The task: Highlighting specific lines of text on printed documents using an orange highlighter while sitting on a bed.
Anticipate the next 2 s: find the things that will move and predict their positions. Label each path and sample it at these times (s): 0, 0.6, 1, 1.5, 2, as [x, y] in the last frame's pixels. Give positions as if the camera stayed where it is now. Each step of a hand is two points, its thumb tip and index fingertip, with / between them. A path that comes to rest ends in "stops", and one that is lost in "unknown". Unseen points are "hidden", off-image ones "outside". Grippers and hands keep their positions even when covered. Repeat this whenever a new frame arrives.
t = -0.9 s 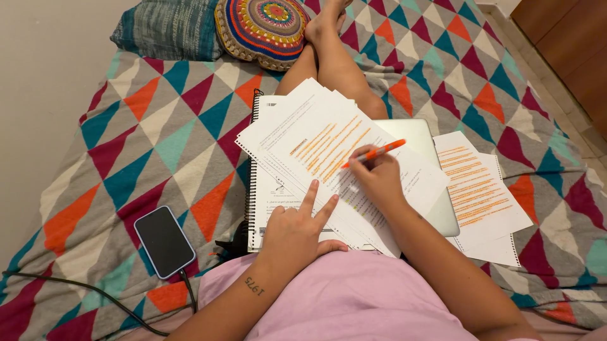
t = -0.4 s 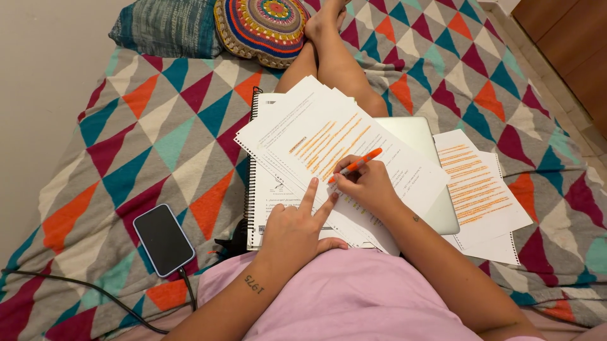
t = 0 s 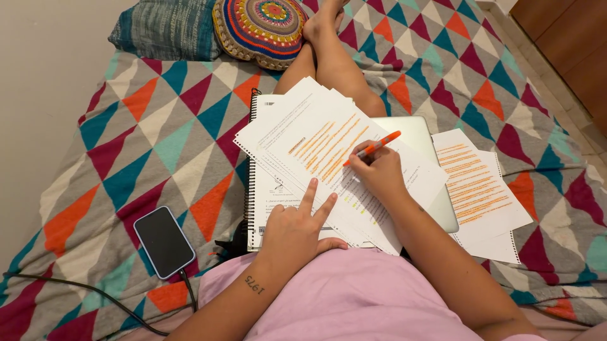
orange highlighter: [372, 148] [373, 147] [387, 137] [384, 136] [400, 130]
right hand: [352, 157]/[353, 157] [355, 157]/[355, 156] [369, 143]/[367, 143] [365, 143]/[363, 144] [380, 135]/[376, 134]

